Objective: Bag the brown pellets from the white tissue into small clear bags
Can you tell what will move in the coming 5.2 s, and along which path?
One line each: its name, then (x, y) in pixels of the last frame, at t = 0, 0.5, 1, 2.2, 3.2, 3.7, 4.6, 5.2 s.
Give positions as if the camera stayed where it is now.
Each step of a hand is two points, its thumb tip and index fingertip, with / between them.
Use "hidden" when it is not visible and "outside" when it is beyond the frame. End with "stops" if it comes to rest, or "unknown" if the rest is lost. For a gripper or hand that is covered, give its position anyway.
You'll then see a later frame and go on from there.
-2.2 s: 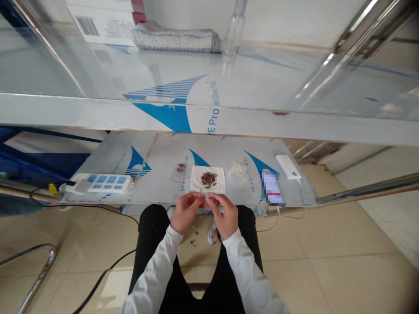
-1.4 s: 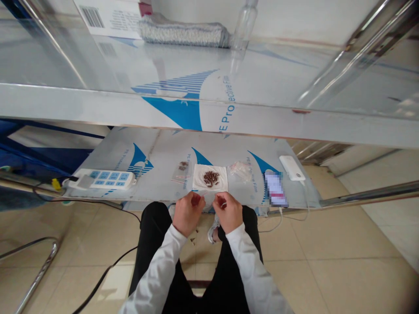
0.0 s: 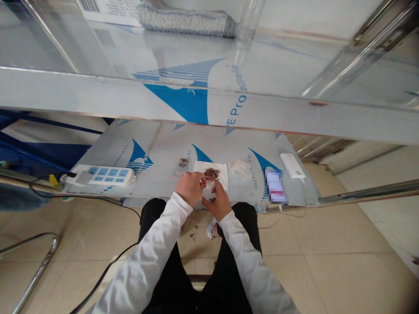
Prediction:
small clear zip bag: (209, 189) (213, 189) (217, 173) (210, 168) (237, 168) hidden hidden hidden
small clear zip bag: (183, 163) (183, 163) (183, 163) (181, 164) (187, 184) (197, 192) (205, 191) (208, 189)
left hand: (203, 185)/(205, 186) (206, 180)/(203, 184) (184, 187)/(183, 190) (183, 174)/(185, 174) (184, 184)/(182, 182) (197, 186)/(195, 187) (199, 190)/(199, 191) (201, 183)/(202, 183)
right hand: (204, 197)/(209, 178) (207, 193)/(212, 181) (218, 176)/(214, 169) (208, 167)/(210, 171) (234, 173)/(236, 165) (233, 168)/(239, 161) (214, 190)/(211, 183) (203, 196)/(205, 180)

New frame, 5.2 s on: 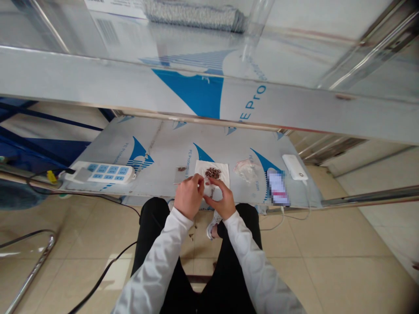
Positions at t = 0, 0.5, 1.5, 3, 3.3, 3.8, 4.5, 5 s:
small clear zip bag: (211, 189) (219, 172) (212, 166) (211, 168) (214, 168) (252, 158) (249, 170) hidden
small clear zip bag: (181, 173) (181, 173) (181, 173) (181, 173) (181, 173) (181, 173) (175, 184) (194, 177)
left hand: (203, 182)/(204, 183) (185, 187)/(186, 188) (183, 185)/(186, 184) (184, 186)/(187, 185) (181, 188)/(187, 185) (181, 192)/(182, 186) (173, 185)/(173, 185) (195, 174)/(196, 173)
right hand: (205, 196)/(208, 179) (220, 177)/(219, 167) (216, 167)/(214, 166) (211, 166)/(211, 167) (217, 173)/(213, 164) (248, 163)/(253, 157) (241, 170)/(249, 163) (192, 168)/(191, 168)

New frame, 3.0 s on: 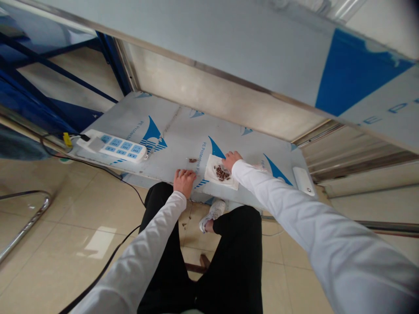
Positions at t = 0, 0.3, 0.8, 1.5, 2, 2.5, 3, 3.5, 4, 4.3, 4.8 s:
small clear zip bag: (225, 165) (227, 166) (267, 164) (266, 175) hidden hidden hidden hidden hidden hidden hidden
small clear zip bag: (191, 163) (191, 163) (191, 163) (187, 173) (210, 171) (208, 179) (217, 173) (223, 177) (229, 169) (224, 165) (224, 164)
left hand: (195, 177)/(197, 176) (191, 178)/(197, 176) (191, 182)/(192, 176) (186, 174)/(185, 174) (213, 167)/(211, 167) (205, 171)/(203, 172) (212, 170)/(212, 171) (216, 172)/(214, 174) (196, 180)/(195, 182) (193, 181)/(193, 182) (191, 182)/(191, 184)
right hand: (226, 163)/(224, 163) (230, 171)/(227, 162) (261, 168)/(268, 163) (258, 173)/(267, 168) (211, 161)/(209, 161) (215, 170)/(213, 170) (210, 186)/(220, 159) (216, 182)/(223, 169) (229, 173)/(230, 166) (228, 169)/(224, 163) (228, 161)/(224, 163)

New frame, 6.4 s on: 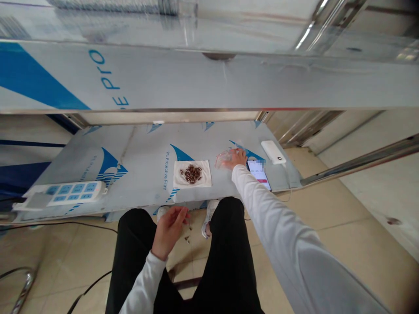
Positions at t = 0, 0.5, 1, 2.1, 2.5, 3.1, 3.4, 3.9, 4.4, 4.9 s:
small clear zip bag: (234, 151) hidden hidden (237, 148) (217, 146) (166, 210) (165, 224) (160, 221) (154, 209) (135, 173)
bunch of clear zip bags: (225, 160) (224, 161) (223, 161) (148, 195) (137, 174) (131, 176) stops
left hand: (187, 209)/(188, 213) (188, 206)/(188, 210) (186, 206)/(186, 209) (153, 190)/(150, 187) (145, 172)/(134, 170) (156, 209)/(163, 199) (156, 216)/(160, 214) (151, 214)/(155, 214) (143, 197)/(147, 200) (140, 174)/(138, 173)
right hand: (224, 163)/(229, 152) (227, 162)/(230, 153) (228, 158)/(231, 157) (237, 152)/(236, 150) (218, 151)/(215, 151) (172, 214)/(176, 209) (169, 224)/(174, 214) (168, 222)/(172, 217) (160, 222)/(168, 213) (184, 228)/(187, 221)

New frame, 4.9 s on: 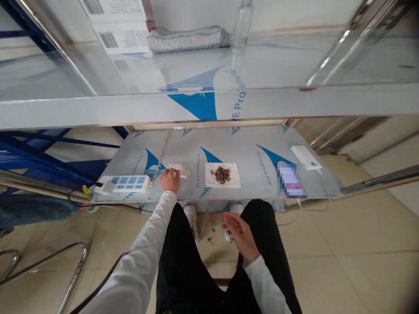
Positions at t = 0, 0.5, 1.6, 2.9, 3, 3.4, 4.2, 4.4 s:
small clear zip bag: hidden hidden (204, 195) (221, 223) (223, 225) (215, 218) (200, 223) (201, 215)
left hand: (179, 172)/(176, 170) (179, 176)/(178, 175) (201, 199)/(199, 200) (223, 225)/(223, 221) (230, 232)/(224, 208) (219, 219)/(217, 211) (205, 224)/(200, 212) (208, 214)/(202, 202)
right hand: (225, 219)/(224, 215) (231, 221)/(227, 219) (212, 194)/(208, 192) (229, 214)/(220, 212) (229, 216)/(220, 215) (226, 205)/(220, 204) (224, 174)/(220, 173) (223, 170)/(220, 169)

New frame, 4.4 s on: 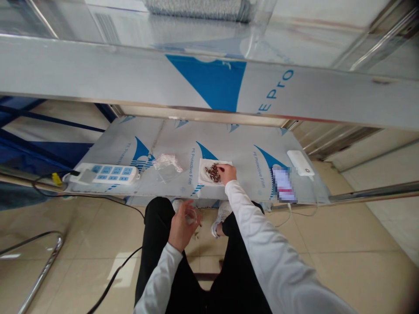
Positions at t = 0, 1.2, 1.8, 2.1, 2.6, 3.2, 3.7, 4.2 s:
small clear zip bag: (191, 215) (211, 197) (203, 202) (201, 204) (208, 204) (212, 212) (214, 206) (217, 206)
left hand: (198, 214)/(193, 202) (217, 198)/(210, 174) (209, 201)/(200, 181) (209, 203)/(199, 183) (214, 204)/(206, 182) (221, 214)/(207, 191) (209, 201)/(207, 200) (213, 202)/(212, 202)
right hand: (218, 168)/(215, 167) (215, 199)/(204, 198) (230, 181)/(227, 179) (226, 179)/(223, 178) (216, 197)/(215, 196) (224, 208)/(223, 209) (221, 201)/(218, 198) (222, 203)/(222, 203)

